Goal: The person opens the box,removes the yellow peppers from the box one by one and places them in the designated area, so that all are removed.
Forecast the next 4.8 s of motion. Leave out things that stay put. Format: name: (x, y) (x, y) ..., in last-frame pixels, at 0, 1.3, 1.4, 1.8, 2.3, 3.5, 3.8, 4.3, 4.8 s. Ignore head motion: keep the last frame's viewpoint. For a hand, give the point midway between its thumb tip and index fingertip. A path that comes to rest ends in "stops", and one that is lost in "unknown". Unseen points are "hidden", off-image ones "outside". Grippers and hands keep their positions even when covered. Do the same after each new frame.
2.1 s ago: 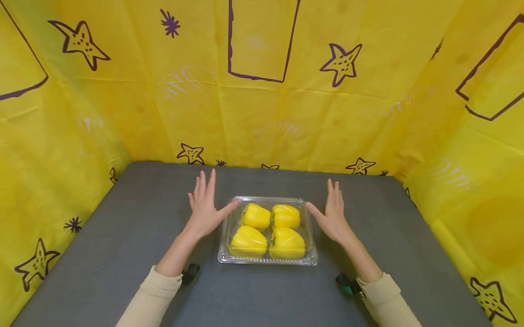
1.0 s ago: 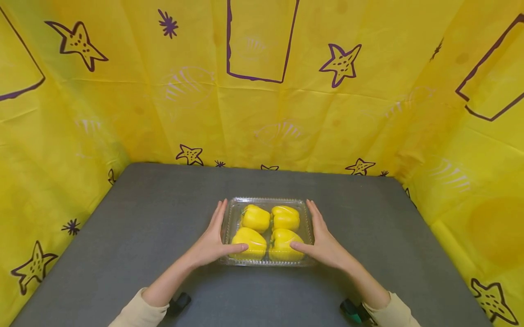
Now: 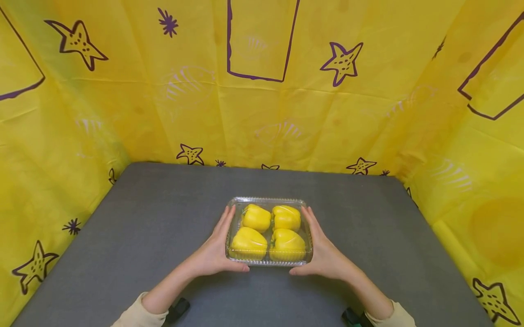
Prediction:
left hand: (238, 238) (242, 229) (243, 230) (247, 229) (246, 229) (240, 230) (238, 231) (234, 230) (232, 230)

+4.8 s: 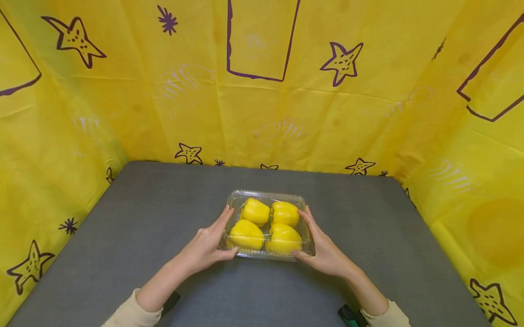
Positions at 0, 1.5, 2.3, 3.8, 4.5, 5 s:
clear plastic clamshell box: (269, 224) (268, 225) (268, 221) (268, 206) stops
right hand: (292, 234) (295, 233) (297, 203) (302, 181) (300, 192) (287, 210)

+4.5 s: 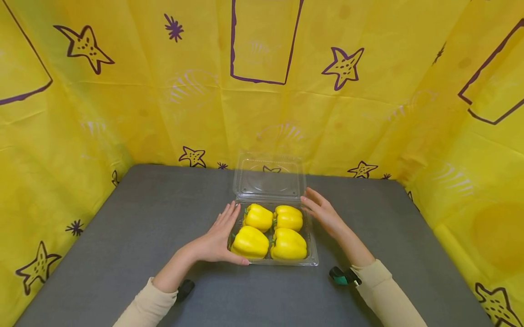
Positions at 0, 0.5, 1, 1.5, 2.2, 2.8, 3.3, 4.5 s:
yellow bell pepper: (289, 244) (289, 244) (289, 244) (287, 244) (286, 242) (287, 240) (287, 237) (298, 223)
right hand: (303, 194) (290, 212) (280, 240) (278, 246) (278, 245) (281, 241) (284, 236) (304, 216)

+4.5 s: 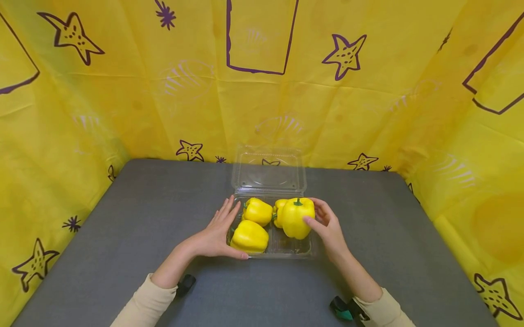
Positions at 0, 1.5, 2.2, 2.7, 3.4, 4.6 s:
yellow bell pepper: (297, 218) (327, 196) (328, 193) (324, 191) (319, 190) (317, 190)
right hand: (303, 210) (334, 189) (334, 184) (327, 182) (320, 181) (319, 185)

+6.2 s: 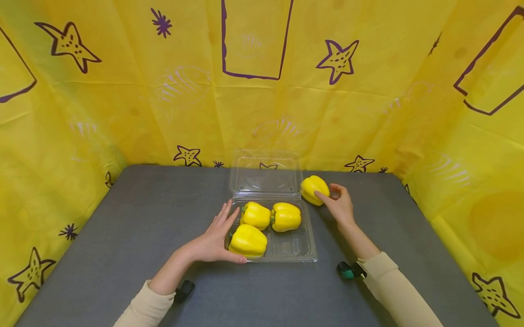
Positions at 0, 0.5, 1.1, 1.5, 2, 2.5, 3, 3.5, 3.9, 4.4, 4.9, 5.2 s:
right hand: (323, 189) (327, 191) (316, 197) (302, 204) (290, 211) (280, 217) (276, 220) (277, 219) (277, 221) (278, 221) (279, 218) (280, 215)

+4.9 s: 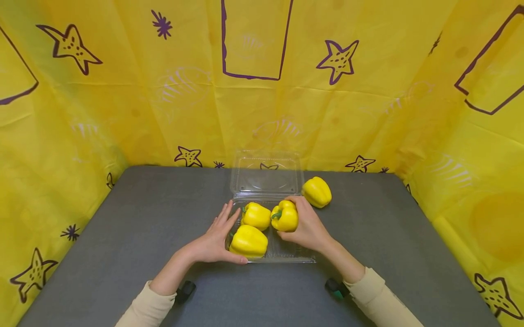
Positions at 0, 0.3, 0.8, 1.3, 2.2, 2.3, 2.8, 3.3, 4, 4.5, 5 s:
yellow bell pepper: (285, 216) (287, 214) (300, 208) (314, 206) (342, 197) (346, 197) (351, 195) (350, 193) (346, 192) (343, 192) (341, 192)
right hand: (279, 218) (281, 216) (293, 207) (308, 204) (339, 192) (343, 191) (349, 190) (348, 188) (344, 190) stops

